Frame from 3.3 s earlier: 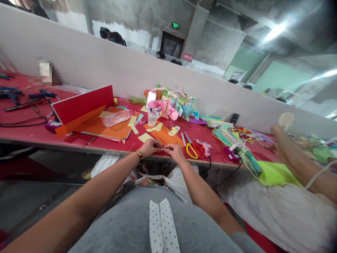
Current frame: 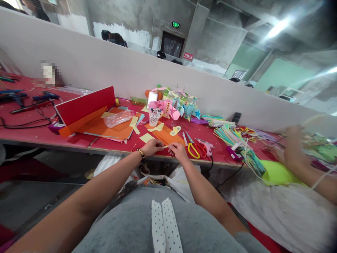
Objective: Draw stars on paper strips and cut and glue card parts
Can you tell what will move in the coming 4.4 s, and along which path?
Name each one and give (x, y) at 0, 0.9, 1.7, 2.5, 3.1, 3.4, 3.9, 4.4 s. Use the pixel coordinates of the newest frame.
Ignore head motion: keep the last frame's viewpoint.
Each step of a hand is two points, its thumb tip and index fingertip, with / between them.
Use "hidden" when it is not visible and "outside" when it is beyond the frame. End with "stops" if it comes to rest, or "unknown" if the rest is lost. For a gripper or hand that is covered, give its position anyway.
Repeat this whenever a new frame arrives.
pale yellow paper piece: (166, 147) (164, 149) (159, 149) (158, 147) (157, 147) (160, 149) stops
left hand: (165, 149)/(163, 149) (167, 150)/(164, 151) (161, 149)/(159, 148) (157, 146)/(158, 144) (158, 147)/(158, 145) (161, 148)/(161, 143) (159, 149)/(159, 145) (155, 150)/(160, 152)
right hand: (168, 145)/(169, 149) (167, 147)/(167, 148) (160, 146)/(163, 148) (160, 148)/(160, 142) (157, 152)/(159, 139) (163, 143)/(163, 138) (161, 145)/(161, 143) (155, 141)/(156, 141)

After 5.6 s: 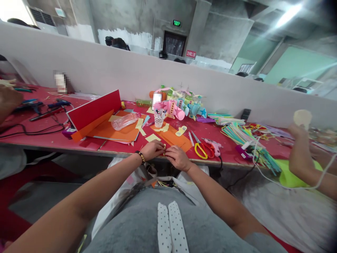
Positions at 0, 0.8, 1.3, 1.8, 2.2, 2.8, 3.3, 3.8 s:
pink hot glue gun: (215, 145) (215, 145) (215, 145) (218, 141) (201, 139) (181, 142) (178, 141) (178, 141)
right hand: (167, 158)/(163, 156) (167, 159)/(164, 155) (215, 146)/(217, 145) (216, 144)/(219, 147) (199, 148)/(200, 146) (181, 149)/(180, 141) (178, 148)/(177, 140) (179, 148)/(177, 140)

